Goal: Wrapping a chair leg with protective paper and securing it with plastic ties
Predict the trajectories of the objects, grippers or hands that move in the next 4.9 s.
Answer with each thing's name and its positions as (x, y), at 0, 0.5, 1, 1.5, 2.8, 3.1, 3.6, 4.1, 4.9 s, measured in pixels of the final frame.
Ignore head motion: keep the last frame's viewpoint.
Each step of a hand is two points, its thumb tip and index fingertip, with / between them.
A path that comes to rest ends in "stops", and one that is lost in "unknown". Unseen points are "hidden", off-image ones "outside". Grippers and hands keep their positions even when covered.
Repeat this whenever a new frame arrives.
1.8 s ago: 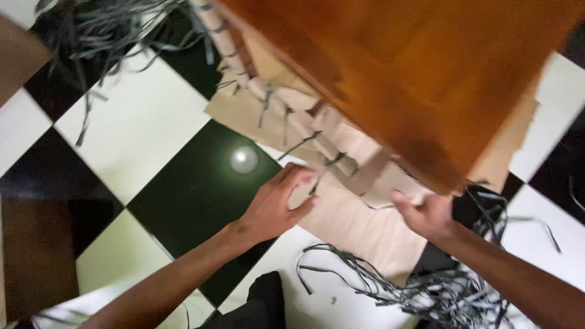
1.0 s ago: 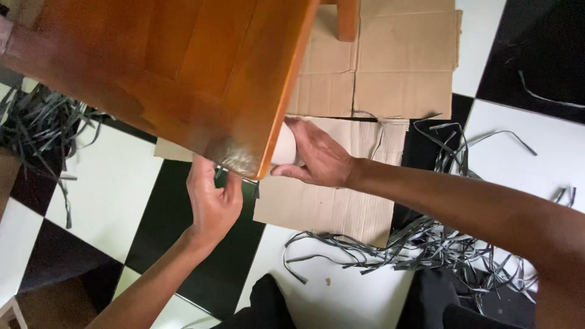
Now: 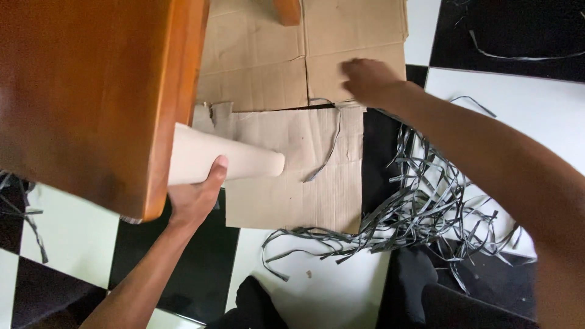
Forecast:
beige cardboard wrap: (222, 157) (249, 126) (267, 149) hidden (129, 161) (127, 202) (62, 246) (63, 254) (102, 250)
gray plastic tie: (335, 135) (340, 102) (352, 150) (145, 328) (170, 174) (108, 248) outside (151, 267) outside
left hand: (222, 165)/(199, 145) (247, 157)/(230, 134) (274, 168)/(248, 146) (294, 145)/(266, 109) (207, 132)/(183, 102) (216, 146)/(182, 114) (139, 140)/(147, 128) (127, 134)/(128, 120) (171, 174)/(179, 175)
right hand: (345, 85)/(348, 78) (334, 96)/(327, 94) (264, 127)/(274, 129) (277, 104)/(278, 108) (169, 147)/(161, 117) (163, 160)/(153, 136) (174, 148)/(161, 111) (165, 156)/(152, 111) (181, 151)/(206, 111)

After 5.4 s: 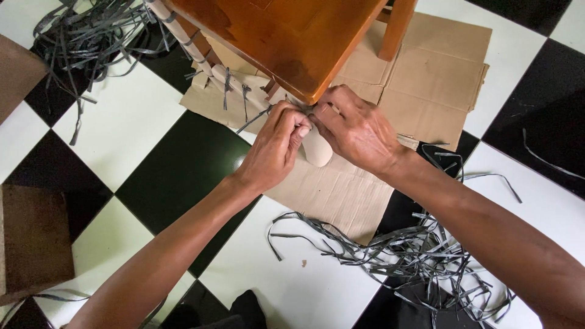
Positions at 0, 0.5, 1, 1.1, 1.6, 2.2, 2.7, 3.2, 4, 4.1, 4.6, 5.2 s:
gray plastic tie: (305, 110) (303, 114) (306, 116) (306, 117) (300, 113) (305, 106) (312, 103) (311, 99) (315, 106) (314, 106) (318, 105) (323, 101)
left hand: (305, 126)/(306, 129) (308, 132)/(305, 133) (311, 138)/(310, 138) (310, 138)/(309, 138) (277, 107)/(294, 103) (300, 111)/(310, 117) (312, 110)/(313, 113) (282, 96)/(288, 101) (295, 104)/(291, 106) (300, 104)/(294, 102) (313, 110)/(308, 111) (317, 104)/(317, 106)
right hand: (316, 113)/(318, 114) (311, 119)/(309, 121) (309, 113)/(306, 114) (305, 115)/(303, 118) (302, 120)/(303, 126) (316, 113)/(308, 115) (318, 113)/(316, 115) (323, 121)/(324, 125) (333, 107)/(339, 103) (324, 114)/(333, 102) (328, 108)/(327, 110) (326, 118)/(320, 125)

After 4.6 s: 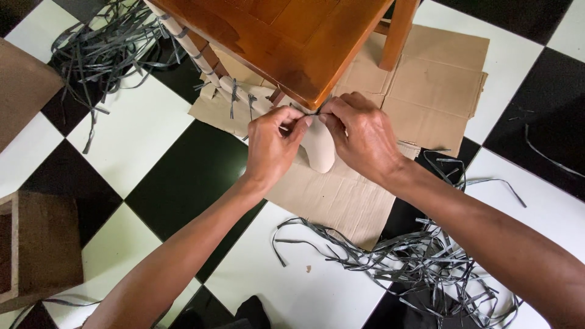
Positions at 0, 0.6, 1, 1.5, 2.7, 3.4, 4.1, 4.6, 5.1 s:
gray plastic tie: (430, 162) (430, 162) (430, 162) (430, 162) (430, 162) (430, 162) (430, 162) (438, 177) (417, 133)
left hand: (311, 119)/(306, 119) (315, 113)/(315, 115) (316, 114)/(320, 119) (319, 120)/(317, 119) (316, 120)/(314, 115) (301, 114)/(302, 114) (244, 157)/(239, 146) (241, 191)/(241, 192) (259, 135)/(255, 136)
right hand: (325, 117)/(325, 118) (324, 126)/(318, 133) (317, 127)/(313, 135) (323, 116)/(319, 126) (323, 113)/(315, 121) (336, 114)/(328, 120) (489, 130)/(485, 132) (438, 182)/(444, 181) (408, 148)/(419, 154)

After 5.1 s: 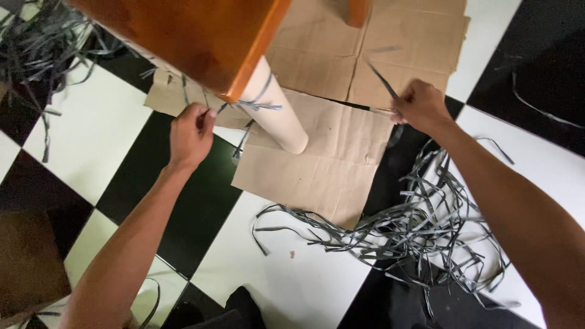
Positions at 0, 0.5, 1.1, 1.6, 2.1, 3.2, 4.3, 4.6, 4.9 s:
gray plastic tie: (388, 88) (347, 90) (282, 94) (284, 117) (272, 137) (251, 129) (256, 128) (250, 125) (251, 122)
left hand: (214, 113)/(210, 116) (236, 100)/(237, 95) (233, 112)/(230, 124) (243, 133)/(241, 138) (260, 145)/(258, 149) (274, 150)/(274, 159) (251, 112)/(251, 112) (253, 110)/(243, 100) (247, 117)/(235, 101)
right hand: (385, 104)/(398, 109) (286, 72)/(270, 66) (304, 96)/(291, 96) (304, 113)/(299, 115) (291, 119)/(290, 124) (272, 123)/(273, 121) (271, 130)/(266, 134) (266, 130)/(259, 133) (272, 130)/(265, 135)

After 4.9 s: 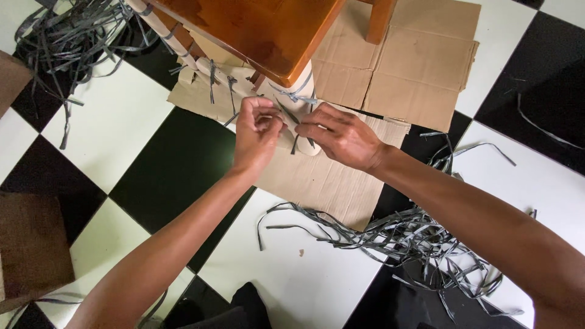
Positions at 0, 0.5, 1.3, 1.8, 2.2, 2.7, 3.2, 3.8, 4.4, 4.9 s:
gray plastic tie: (292, 118) (300, 126) (301, 112) (301, 113) (298, 113) (303, 112) (301, 110) (303, 110) stops
left hand: (280, 117)/(272, 102) (301, 131)/(294, 128) (272, 113)/(277, 116) (274, 113)/(281, 117) (270, 105)/(279, 116) (275, 104)/(280, 116) (291, 114)/(289, 115) (298, 112)/(297, 111) (303, 114)/(299, 112) (307, 115)/(301, 111)
right hand: (308, 128)/(300, 132) (311, 125)/(312, 130) (326, 112)/(327, 114) (320, 132)/(322, 136) (317, 131)/(317, 134) (326, 121)/(330, 121) (312, 115)/(317, 111) (309, 119)/(305, 124) (305, 123)/(300, 127) (311, 113)/(309, 119)

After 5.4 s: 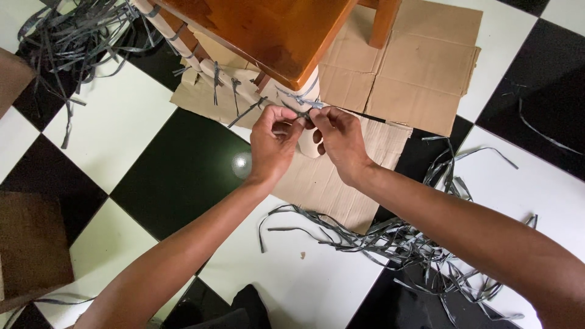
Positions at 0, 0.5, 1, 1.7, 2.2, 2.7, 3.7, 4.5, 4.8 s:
gray plastic tie: (303, 114) (307, 112) (313, 117) (310, 132) stops
gray plastic tie: (548, 138) (548, 138) (548, 138) (548, 138) (567, 168) (521, 142) (328, 108) (327, 120) (327, 125)
left hand: (303, 121)/(296, 118) (307, 123)/(303, 120) (296, 120)/(292, 118) (224, 217)/(221, 214) (259, 221)/(257, 222) (247, 202)/(247, 204) (275, 143)/(278, 141) (282, 141)/(282, 144) (283, 141)/(283, 147)
right hand: (312, 113)/(307, 123) (309, 113)/(309, 121) (328, 106)/(322, 111) (548, 162)/(543, 158) (521, 171)/(527, 150) (529, 161)/(526, 162) (335, 105)/(327, 102) (348, 131)/(329, 124) (339, 134)/(325, 132)

